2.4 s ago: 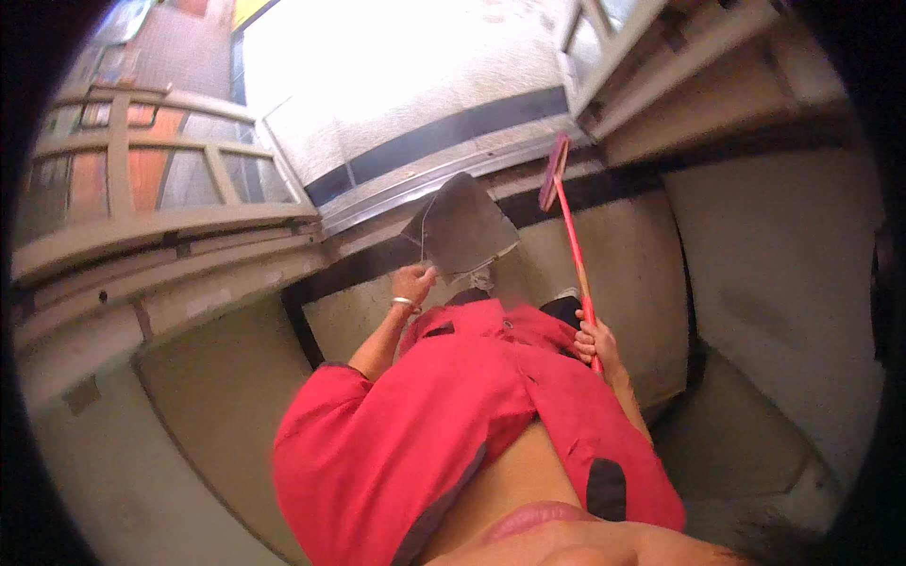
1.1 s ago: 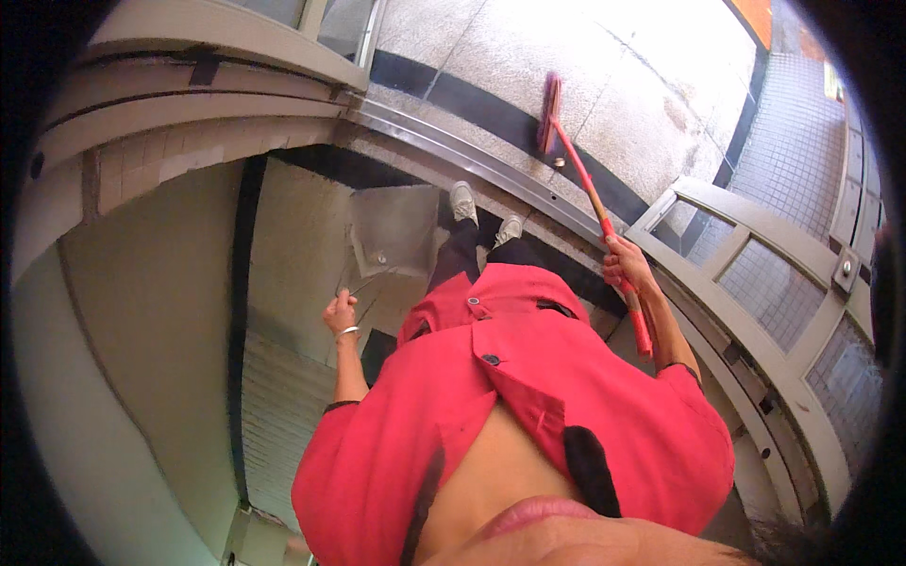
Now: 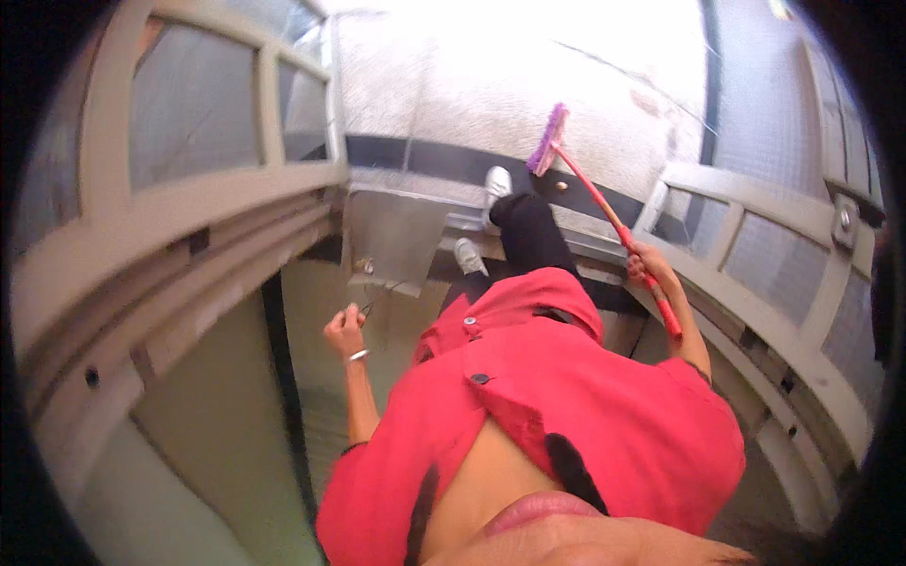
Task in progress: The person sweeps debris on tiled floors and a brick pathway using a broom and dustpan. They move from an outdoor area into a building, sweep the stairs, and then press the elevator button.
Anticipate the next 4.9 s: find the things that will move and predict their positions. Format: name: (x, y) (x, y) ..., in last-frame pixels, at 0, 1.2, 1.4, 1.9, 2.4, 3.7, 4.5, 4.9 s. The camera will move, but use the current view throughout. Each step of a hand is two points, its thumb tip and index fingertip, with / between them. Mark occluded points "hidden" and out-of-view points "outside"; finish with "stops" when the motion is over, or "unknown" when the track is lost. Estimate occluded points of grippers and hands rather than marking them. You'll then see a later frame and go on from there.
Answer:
red-handled broom with purple bristles: (597, 198) (671, 251) (658, 230) (626, 57) (689, 134) hidden hidden hidden
gray metal dustpan with wire handle: (392, 241) (554, 61) (552, 55) (546, 39) (535, 21) outside hidden hidden
left hand: (349, 305)/(358, 319) (510, 49)/(500, 45) (519, 49)/(512, 46) (527, 49)/(520, 46) outside/(468, 5) outside unknown
right hand: (629, 240)/(626, 245) (671, 284)/(676, 297) (651, 256)/(657, 267) (659, 121)/(647, 117) (692, 177)/(695, 183) unknown

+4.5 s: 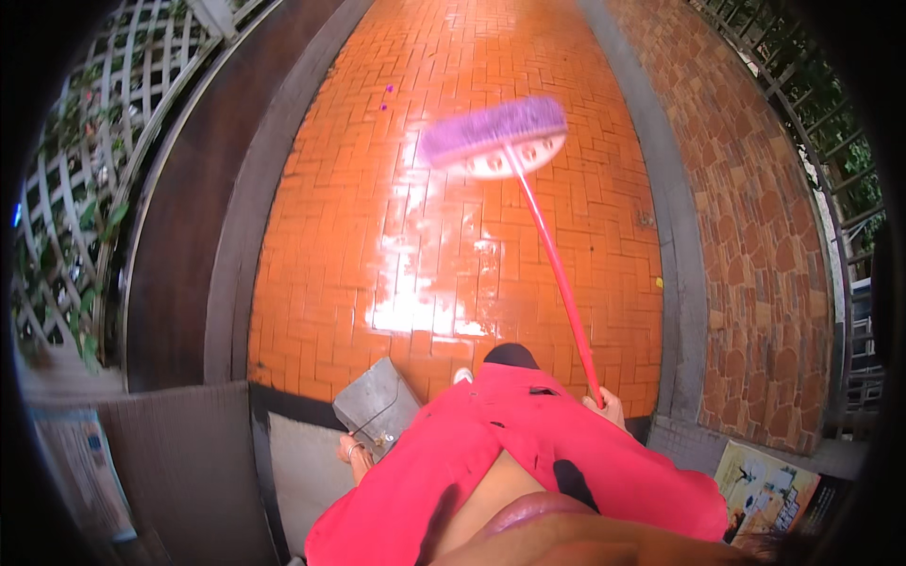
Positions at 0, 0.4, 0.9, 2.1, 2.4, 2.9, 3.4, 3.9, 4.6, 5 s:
red-handled broom with purple bristles: (539, 224) (457, 119) (448, 16) outside outside outside outside outside outside outside
gray metal dustpan with wire handle: (378, 402) (368, 246) (381, 111) outside outside outside outside outside outside outside
left hand: (351, 435)/(354, 440) (329, 289)/(333, 290) (350, 126)/(354, 128) outside outside outside outside outside outside outside
right hand: (586, 401)/(594, 404) (495, 170)/(500, 179) (465, 36)/(469, 36) outside outside outside outside outside stops

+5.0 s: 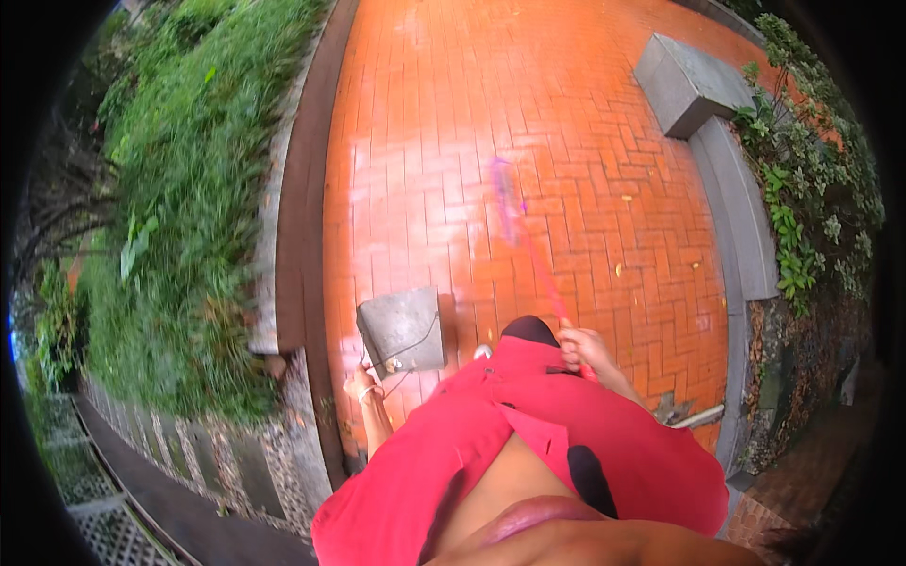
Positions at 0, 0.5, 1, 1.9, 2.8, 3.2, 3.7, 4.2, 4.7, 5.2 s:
red-handled broom with purple bristles: (532, 255) (434, 49) outside outside outside outside outside outside outside (205, 19)
gray metal dustpan with wire handle: (402, 330) (385, 155) (382, 55) outside outside outside outside outside outside (224, 27)
left hand: (359, 364)/(365, 365) (331, 178)/(335, 186) (346, 59)/(350, 62) outside outside outside outside outside outside (227, 23)/(228, 22)
right hand: (561, 330)/(567, 336) (465, 85)/(468, 86) outside outside outside outside outside outside outside (217, 9)/(218, 8)

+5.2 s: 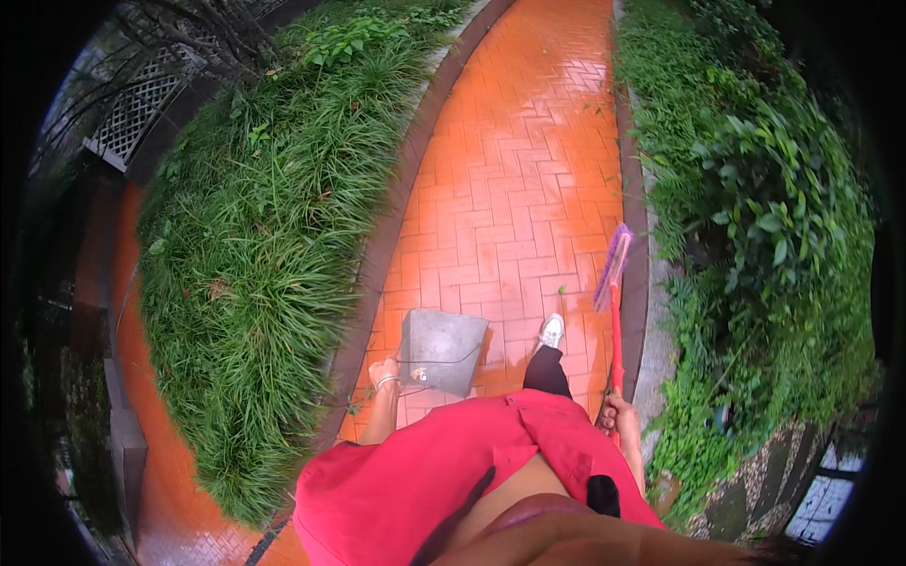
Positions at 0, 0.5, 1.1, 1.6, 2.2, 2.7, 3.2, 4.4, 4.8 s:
red-handled broom with purple bristles: (616, 311) (527, 104) (595, 36) outside outside outside outside outside outside
gray metal dustpan with wire handle: (440, 351) (480, 189) (500, 86) (516, 38) (537, 11) outside outside outside outside
left hand: (394, 360)/(396, 369) (441, 202)/(445, 204) (473, 85)/(476, 89) (492, 32)/(494, 34) (515, 4)/(516, 5) outside outside outside outside
right hand: (609, 398)/(607, 406) (581, 154)/(582, 158) (601, 51)/(603, 52) (559, 6)/(560, 9) outside outside outside outside outside

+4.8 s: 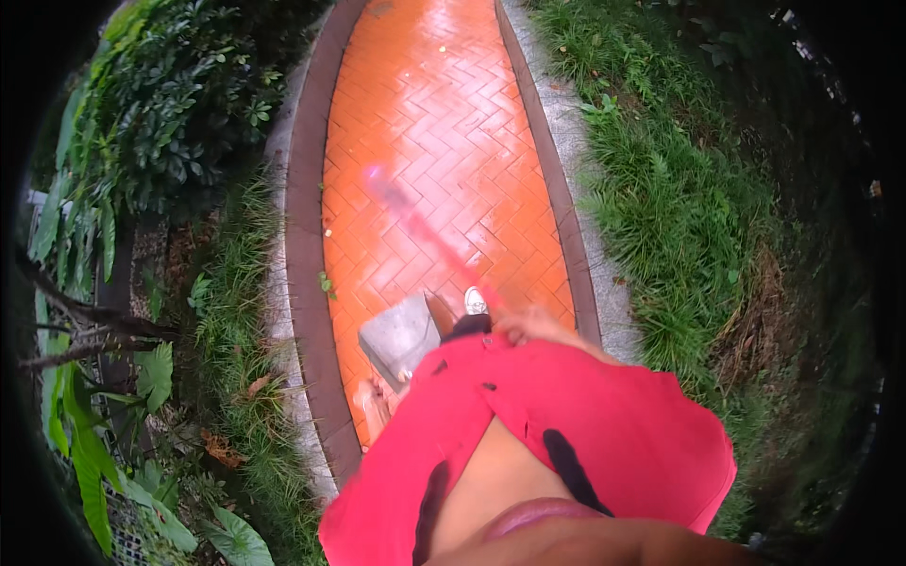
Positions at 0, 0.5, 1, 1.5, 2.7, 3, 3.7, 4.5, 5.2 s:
red-handled broom with purple bristles: (440, 248) (454, 48) outside outside outside outside outside outside outside
gray metal dustpan with wire handle: (402, 338) (387, 164) (384, 73) (390, 11) outside outside outside outside outside
left hand: (365, 378)/(371, 379) (346, 199)/(349, 199) (352, 87)/(354, 87) (361, 17)/(362, 17) outside outside outside outside outside
right hand: (504, 325)/(507, 332) (483, 82)/(487, 86) (433, 2)/(435, 6) outside outside outside outside outside outside

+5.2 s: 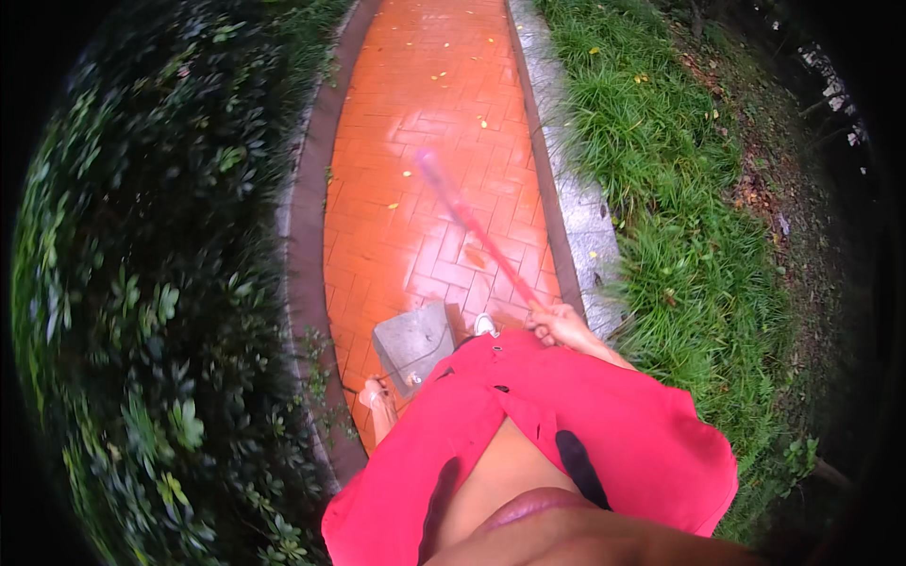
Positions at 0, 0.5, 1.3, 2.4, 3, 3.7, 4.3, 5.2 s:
red-handled broom with purple bristles: (486, 242) (451, 71) outside outside outside outside outside outside
gray metal dustpan with wire handle: (415, 347) (404, 179) (415, 40) outside outside outside outside outside
left hand: (375, 377)/(379, 383) (359, 205)/(362, 208) (380, 45)/(381, 44) outside outside outside outside outside
right hand: (532, 318)/(531, 323) (486, 107)/(487, 116) outside outside outside outside outside outside

